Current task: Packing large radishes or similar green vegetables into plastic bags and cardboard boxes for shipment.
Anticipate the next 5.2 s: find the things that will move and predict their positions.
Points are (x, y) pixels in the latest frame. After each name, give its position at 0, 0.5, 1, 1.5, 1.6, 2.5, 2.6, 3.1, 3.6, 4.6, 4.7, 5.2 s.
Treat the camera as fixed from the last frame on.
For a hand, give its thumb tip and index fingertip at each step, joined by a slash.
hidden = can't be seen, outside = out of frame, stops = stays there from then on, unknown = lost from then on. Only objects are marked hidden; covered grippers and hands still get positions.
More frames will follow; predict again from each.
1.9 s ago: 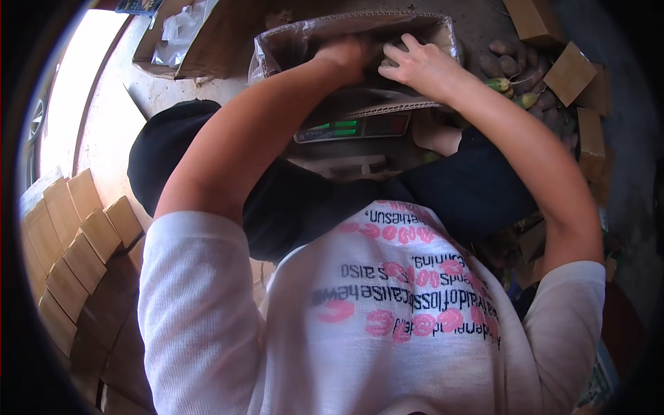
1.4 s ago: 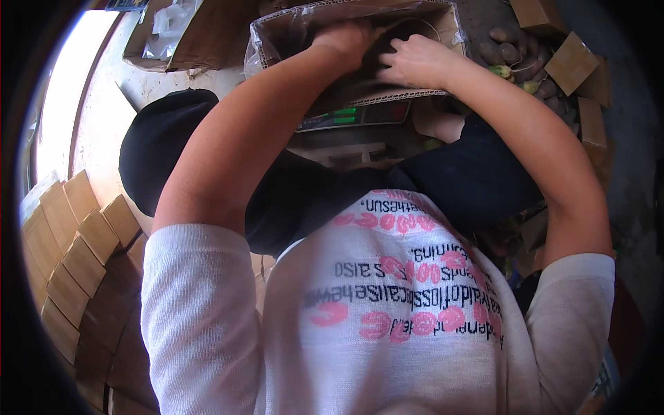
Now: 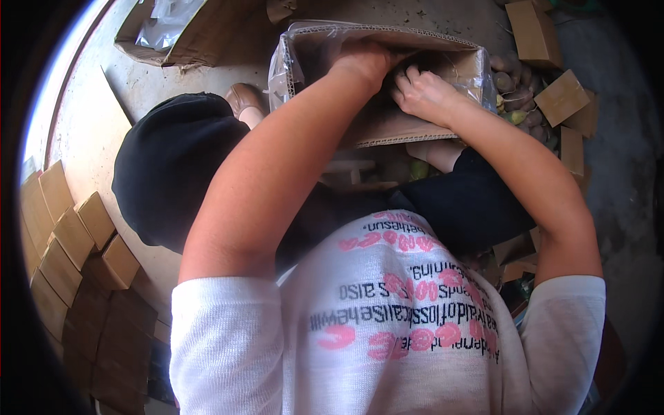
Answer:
pale-ended green radish: (405, 91) (410, 99) (422, 98) stops
left hand: (373, 75)/(380, 55) (379, 84)/(378, 80) (359, 80)/(368, 55) (360, 89)/(370, 55) (359, 91)/(368, 58) (360, 56)/(360, 57) (363, 58)/(361, 58) (361, 54)/(359, 53) (356, 61)/(357, 61) outside outside outside
right hand: (413, 96)/(409, 88) (429, 110)/(414, 104) (446, 98)/(421, 88) (562, 107)/(568, 84) (574, 107)/(580, 85) (541, 160)/(547, 148) (536, 170)/(538, 158) (508, 197)/(510, 187) (501, 200)/(503, 188) (490, 204)/(495, 193) (490, 205)/(495, 194) (494, 230)/(497, 224)

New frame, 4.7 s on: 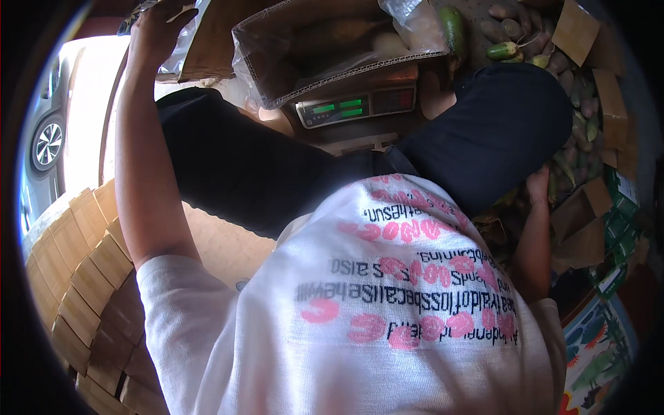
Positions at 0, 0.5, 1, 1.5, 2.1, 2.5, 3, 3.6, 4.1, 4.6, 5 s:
large green radish with a long root: hidden hidden hidden (498, 260) (488, 255) (488, 256) (482, 248) (529, 228) (561, 185) (574, 179) (561, 177)
left hand: (189, 8)/outside (188, 11)/outside (174, 13)/(179, 4) outside outside (98, 21)/(99, 17) unknown
right hand: (530, 164)/(534, 151) (541, 194)/(544, 188) (532, 249)/(536, 245) (497, 281)/(499, 278) (480, 260)/(484, 267) (482, 259)/(485, 266) (476, 254)/(481, 262) (523, 248)/(536, 234) (580, 203)/(560, 188) (569, 200)/(581, 182) (568, 198)/(586, 175)

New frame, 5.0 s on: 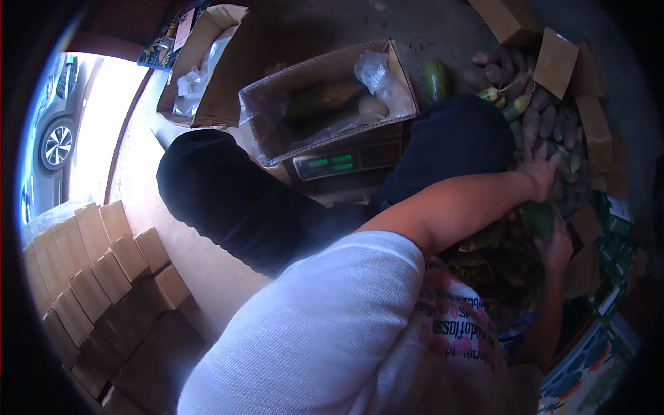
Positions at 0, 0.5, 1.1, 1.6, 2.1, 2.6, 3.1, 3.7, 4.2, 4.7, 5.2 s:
clear plastic bag: (337, 109) (337, 109) (337, 109) (337, 109) (337, 109) (337, 109) (337, 109) (328, 111) (328, 113) (342, 111) (350, 97)
large green radish with a long root: (538, 218) (592, 77) (315, 117) (327, 107) (333, 119) stops
left hand: (551, 189)/(555, 164) (295, 20)/outside (264, 79)/(261, 69) (263, 61)/(261, 51) (199, 68)/(201, 64) (220, 69)/(231, 50) (221, 63)/(221, 53) (246, 122)/(256, 117) (262, 97)/(251, 85) (253, 114)/(262, 115) (308, 79)/(325, 63)
right hand: (545, 237)/(562, 213) (611, 124)/(621, 78) (328, 121)/(308, 101) (339, 101)/(320, 85) (538, 58)/(537, 43) (580, 142)/(577, 129) (548, 79)/(550, 73) (407, 79)/(407, 71) (388, 65)/(393, 43) (443, 37)/(441, 48) (401, 68)/(371, 46)

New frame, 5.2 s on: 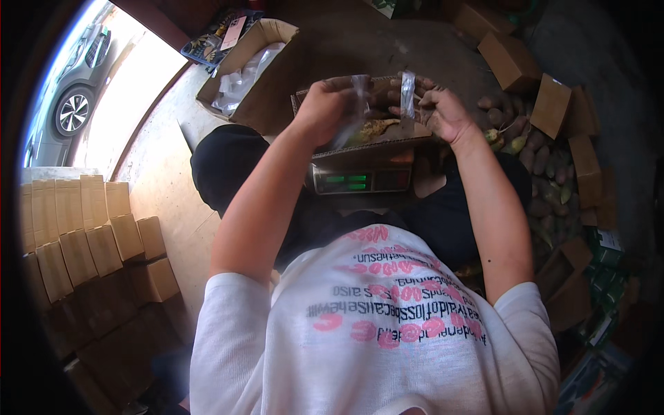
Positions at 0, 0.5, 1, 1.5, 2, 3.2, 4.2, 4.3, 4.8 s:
clear plastic bag: (379, 114) (372, 120) (372, 133) (369, 124) (369, 119) (369, 129) (364, 136) (368, 138) (361, 125)
left hand: (355, 91)/(368, 82) (373, 110)/(373, 105) (323, 116)/(327, 106) (324, 111)/(328, 105) (349, 102)/(349, 93) (339, 123)/(334, 121) (301, 106)/(285, 89) (306, 103)/(290, 85) (310, 126)/(288, 127)
right hand: (422, 94)/(402, 76) (373, 113)/(367, 101) (413, 108)/(412, 105) (418, 99)/(414, 98) (385, 112)/(386, 90) (396, 118)/(395, 111) (363, 126)/(359, 120) (362, 129)/(356, 123) (422, 111)/(441, 105)

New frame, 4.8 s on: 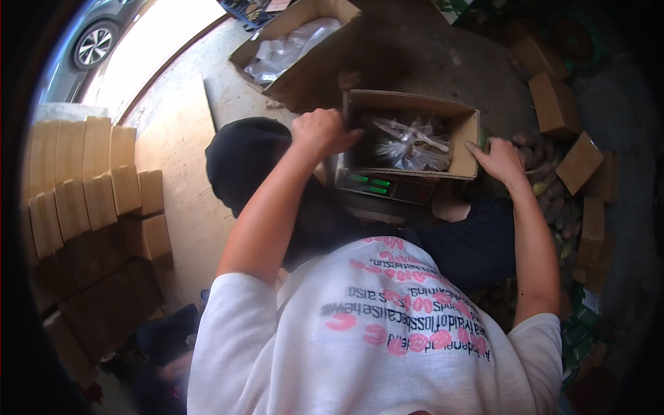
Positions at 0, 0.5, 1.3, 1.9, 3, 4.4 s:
open cardboard shipping box: (409, 135) (379, 54) (189, 170) (197, 192) hidden hidden
clear plastic bag: (411, 143) (374, 37) (193, 163) (200, 195) hidden hidden
plain brown cardboard box: (554, 104) (554, 104) (554, 104) (554, 104) (563, 103) (569, 107)
left hand: (361, 132)/(334, 123) (247, 38)/(241, 50) (157, 217)/(158, 223) (162, 204)/(157, 214) (459, 45)/(465, 38) (449, 77)/(453, 72)
right hand: (474, 147)/(491, 145) (471, 44)/(474, 49) (199, 142)/(207, 135) (373, 13)/(365, 1) (570, 124)/(559, 129) (551, 89)/(551, 90)

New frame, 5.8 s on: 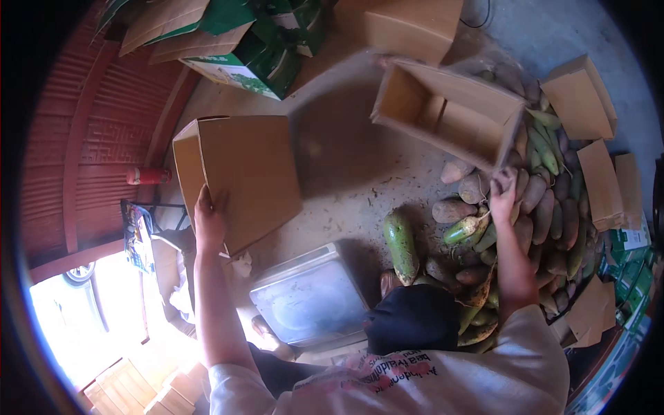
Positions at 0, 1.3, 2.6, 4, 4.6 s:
plain brown cardboard box: (239, 182) (216, 186) stops
taped brown cardboard box: (448, 112) (331, 187) (334, 188) (261, 218) hidden
small brown cardboard box: (579, 99) (585, 92) (583, 128) (583, 128) (517, 111)
large cardboard box with flaps: (602, 185) (602, 185) (618, 172) (366, 222) (330, 211)
left hand: (226, 189)/(220, 178) (351, 211)/(349, 177) (344, 212)/(349, 177) (300, 289)/(295, 264) (251, 277)/(248, 251)
right hand: (499, 178)/(510, 163) (581, 111)/(590, 93) (611, 181)/(610, 180) (345, 312)/(335, 300) (533, 157)/(566, 139)

